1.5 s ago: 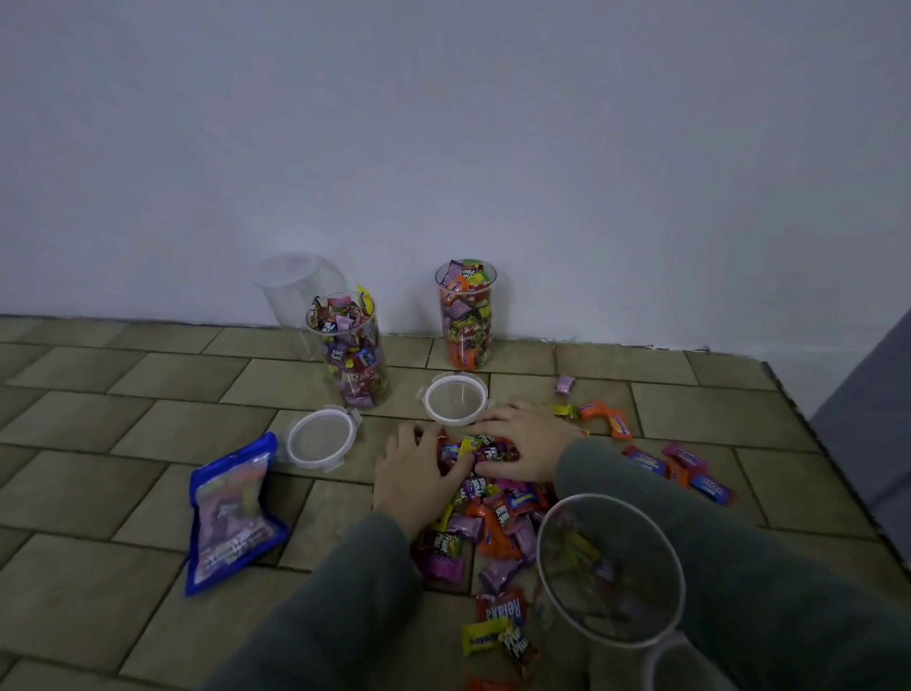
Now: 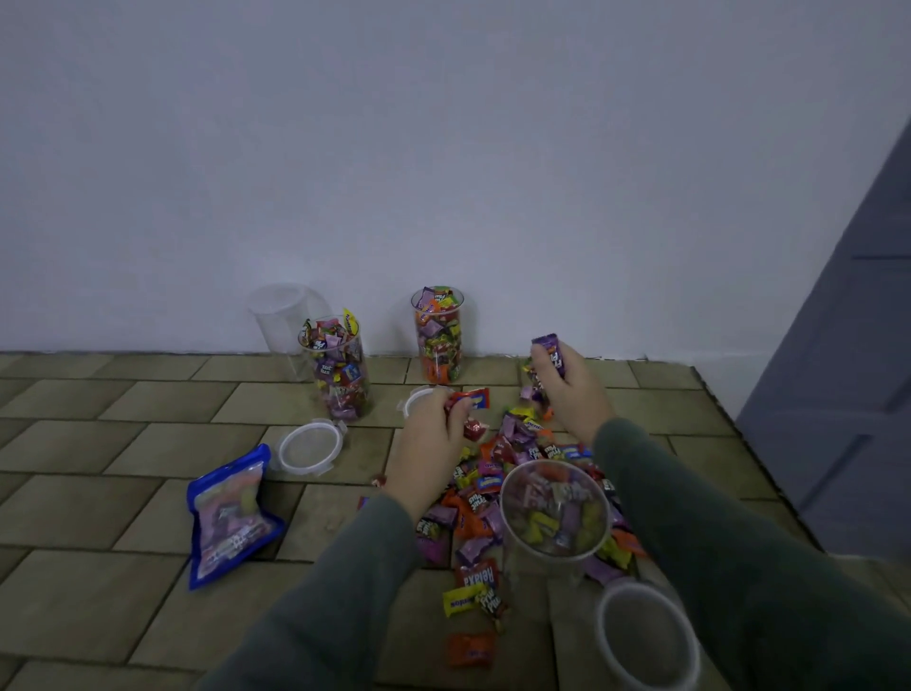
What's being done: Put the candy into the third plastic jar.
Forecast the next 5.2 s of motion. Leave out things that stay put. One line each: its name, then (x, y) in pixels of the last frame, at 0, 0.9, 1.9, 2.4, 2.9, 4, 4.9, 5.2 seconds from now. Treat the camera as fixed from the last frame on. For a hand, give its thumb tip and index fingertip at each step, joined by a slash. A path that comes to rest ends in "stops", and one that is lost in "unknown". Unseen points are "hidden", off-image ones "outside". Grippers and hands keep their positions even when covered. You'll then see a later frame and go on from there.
handful of candies with red wrappers: (464, 403) (532, 451) (522, 440) hidden hidden hidden hidden hidden
handful of purple and yellow candies: (545, 362) (640, 420) (632, 422) (626, 422) (589, 417) (580, 480) hidden hidden
left hand: (465, 396)/(462, 412) (544, 451)/(537, 450) (557, 426)/(555, 438) (570, 459)/(556, 448) (497, 445)/(574, 489) (505, 448)/(565, 473) (517, 448)/(521, 458) (531, 444)/(520, 432)
right hand: (533, 348)/(531, 373) (658, 386)/(622, 427) (638, 387)/(608, 423) (639, 388)/(611, 418) (599, 373)/(577, 371) (543, 487)/(531, 470) (578, 428)/(566, 424) (563, 421)/(551, 415)

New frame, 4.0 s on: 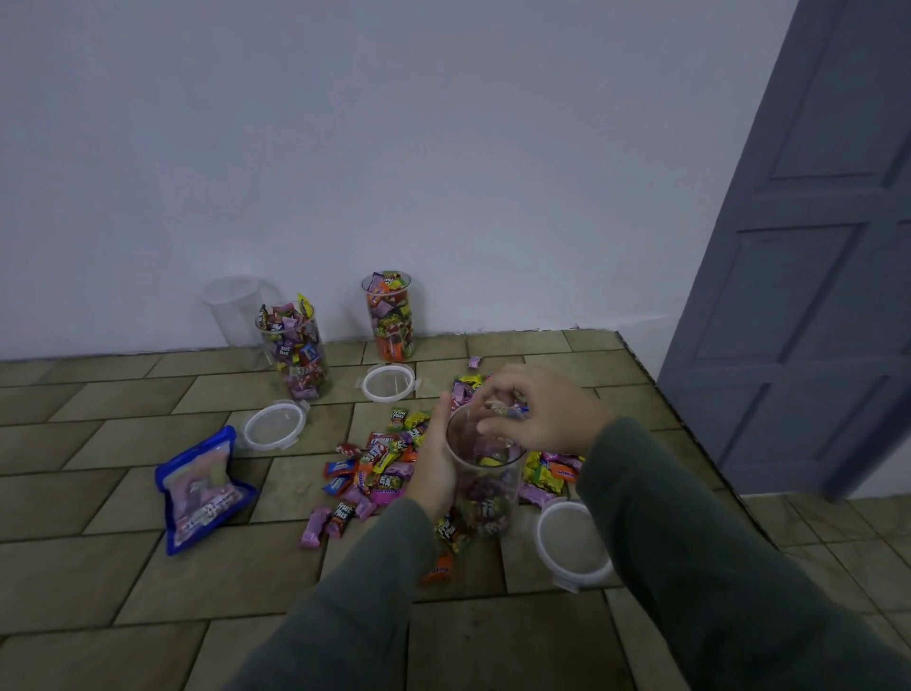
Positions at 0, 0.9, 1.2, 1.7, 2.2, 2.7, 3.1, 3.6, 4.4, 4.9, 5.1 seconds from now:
handful of purple and pink candies: hidden hidden hidden hidden (466, 397) (460, 386) (452, 354) (437, 337) (453, 362) (447, 383) (449, 387)
handful of orange and yellow candies: hidden hidden hidden hidden (481, 383) (485, 375) (496, 350) (502, 330) (524, 357) stops
left hand: (448, 393)/(500, 412) (463, 401)/(466, 408) (477, 400)/(468, 393) (501, 404)/(473, 382) (476, 391)/(467, 387) (461, 385)/(454, 386) (465, 350)/(462, 360) (453, 329)/(456, 336) (472, 357)/(469, 380) (473, 391)/(472, 381) (473, 402)/(480, 385)
right hand: (479, 418)/(469, 406) (513, 380)/(503, 377) (503, 380)/(494, 377) (469, 384)/(459, 366) (473, 381)/(482, 375) (476, 366)/(486, 376) (486, 328)/(487, 342) (494, 302)/(496, 319) (546, 314)/(520, 347) stops

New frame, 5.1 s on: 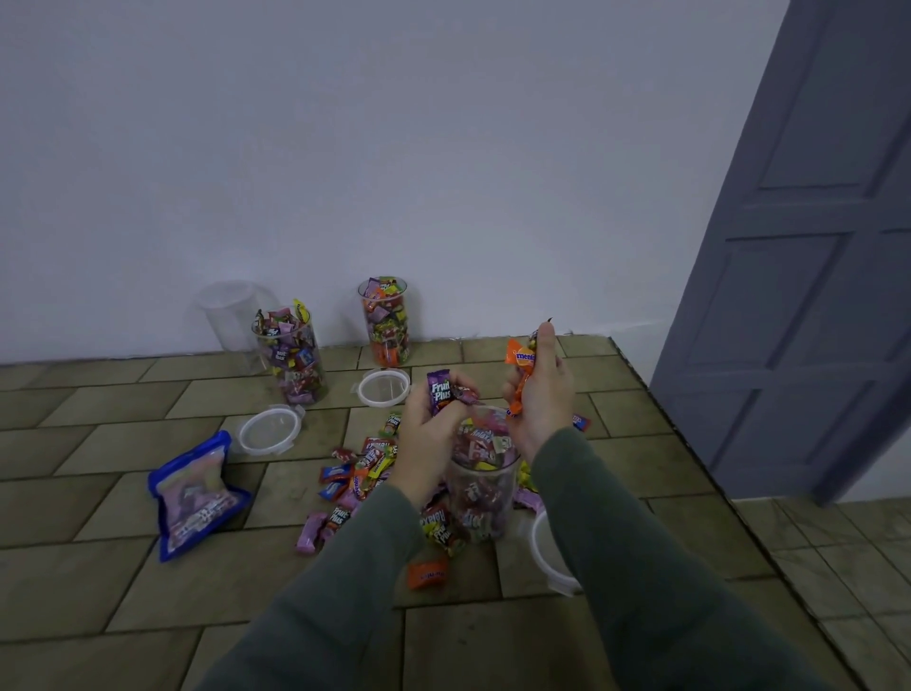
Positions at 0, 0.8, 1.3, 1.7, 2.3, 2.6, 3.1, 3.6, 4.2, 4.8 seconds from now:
handful of orange and yellow candies: (522, 368) (520, 368) (502, 368) (494, 382) (493, 371) (500, 374) hidden hidden hidden hidden
left hand: (469, 407)/(476, 391) (430, 387)/(500, 416) (446, 411)/(491, 423) (446, 412)/(490, 425) (448, 415)/(489, 428) (444, 415)/(485, 424) (450, 416)/(486, 422) (442, 429)/(431, 416) (430, 425)/(415, 412) (410, 435)/(412, 432)
right hand: (544, 324)/(519, 351) (541, 323)/(516, 345) (482, 343)/(484, 355) (467, 378)/(471, 388) (486, 367)/(464, 384) (491, 365)/(467, 368) (475, 414)/(451, 410) (487, 430)/(488, 420) (439, 434)/(431, 405) (443, 418)/(455, 415)

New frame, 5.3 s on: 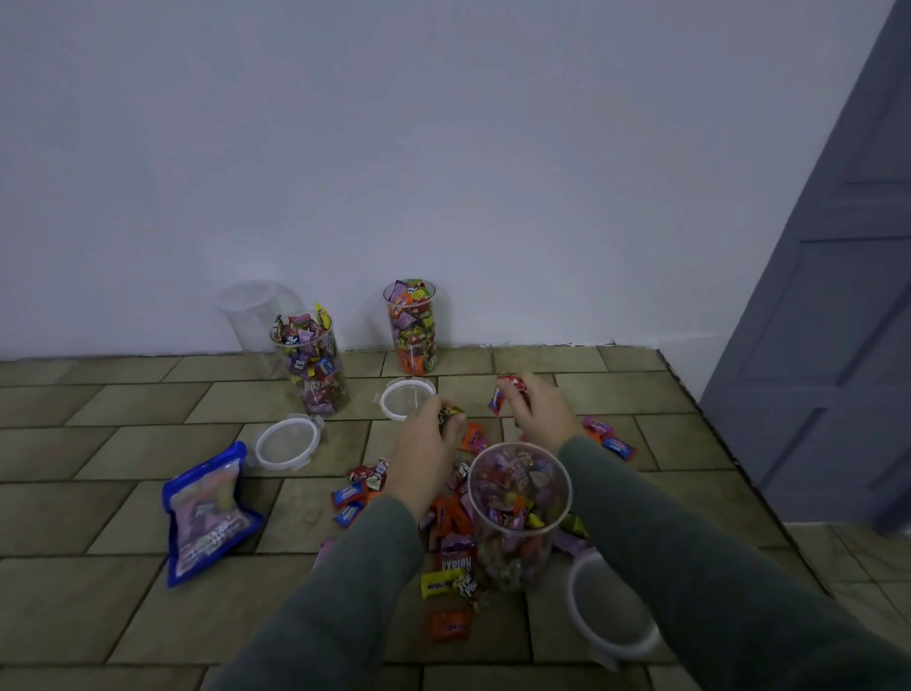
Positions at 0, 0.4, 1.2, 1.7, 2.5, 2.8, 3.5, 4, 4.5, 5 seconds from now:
handful of dark and yellow candies: (448, 416) (447, 386) (484, 416) (475, 442) hidden hidden hidden hidden hidden hidden
handful of red and mixed candies: (507, 392) (541, 356) (577, 404) (575, 403) (569, 415) (561, 410) (525, 412) (537, 457) hidden hidden
left hand: (462, 413)/(460, 411) (461, 377)/(462, 374) (507, 397)/(509, 387) (508, 419)/(501, 433) (449, 432)/(523, 454) (462, 442)/(518, 471) (472, 448)/(524, 476) (473, 447)/(520, 462) (489, 423)/(502, 424) (555, 459)/(546, 424)
right hand: (500, 381)/(511, 404) (522, 348)/(523, 375) (593, 359)/(562, 404) (582, 367)/(553, 404) (586, 365)/(562, 401) (566, 368)/(541, 396) (527, 383)/(494, 428) (507, 464)/(499, 447) (586, 417)/(577, 405) (563, 441)/(573, 404)

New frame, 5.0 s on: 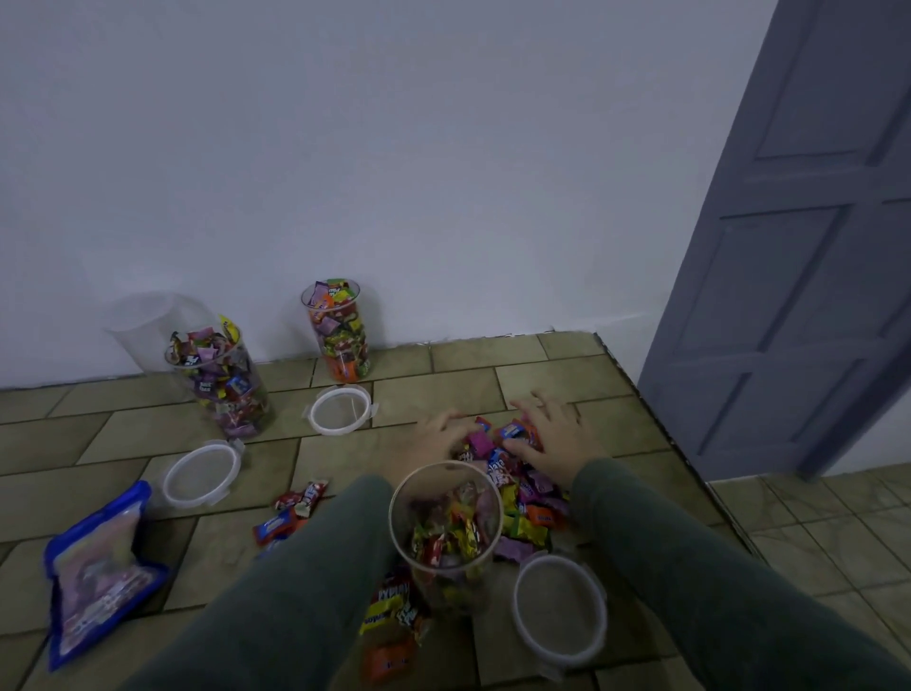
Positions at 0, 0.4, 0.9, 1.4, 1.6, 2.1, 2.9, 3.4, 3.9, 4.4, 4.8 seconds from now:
handful of red, white and blue candies: hidden (472, 447) (460, 432) (423, 434) (405, 437) (368, 396) (392, 434) (386, 460) hidden hidden hidden
handful of blue and red candies: hidden (496, 439) (500, 414) (466, 396) (460, 384) (470, 386) (493, 402) (493, 400) (493, 401) (449, 418) (439, 450)
left hand: (495, 461)/(486, 423) (494, 456)/(490, 417) (460, 447)/(466, 419) (429, 437)/(426, 430) (411, 437)/(409, 431) (376, 389)/(379, 375) (411, 429)/(417, 419) (420, 459)/(422, 450) (384, 444)/(431, 441) (384, 463)/(462, 491) (392, 464)/(458, 488)
right hand: (504, 440)/(513, 399) (488, 433)/(496, 425) (483, 405)/(489, 417) (458, 382)/(448, 396) (456, 366)/(441, 384) (487, 356)/(455, 392) (512, 378)/(481, 416) (513, 379)/(482, 411) (513, 379)/(483, 413) (464, 383)/(429, 428) (440, 433)/(418, 456)

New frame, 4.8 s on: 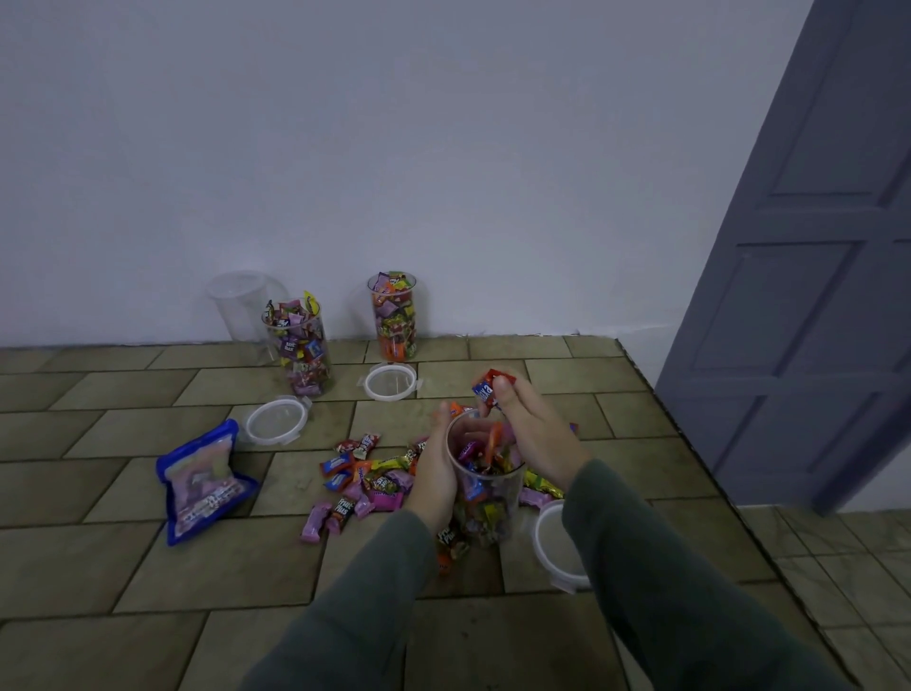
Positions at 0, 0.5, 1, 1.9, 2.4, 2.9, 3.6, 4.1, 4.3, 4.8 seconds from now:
handful of pink, green and yellow candies: hidden hidden hidden hidden (449, 416) (436, 403) (441, 384) (451, 394) (458, 399) hidden
handful of pink and mixed candies: hidden hidden hidden hidden (520, 422) (526, 409) (520, 375) stops
left hand: (447, 407)/(496, 436) (444, 408)/(491, 433) (454, 426)/(495, 444) (488, 445)/(473, 414) (473, 421)/(463, 427) (455, 389)/(447, 411) (463, 357)/(471, 374) (479, 372)/(483, 385) (498, 385)/(486, 389) (479, 391)/(497, 410)
right hand: (493, 375)/(474, 393) (487, 405)/(495, 409) (506, 394)/(501, 395) (507, 445)/(510, 415) (511, 425)/(507, 413) (523, 396)/(512, 406) (526, 367)/(515, 368) stops

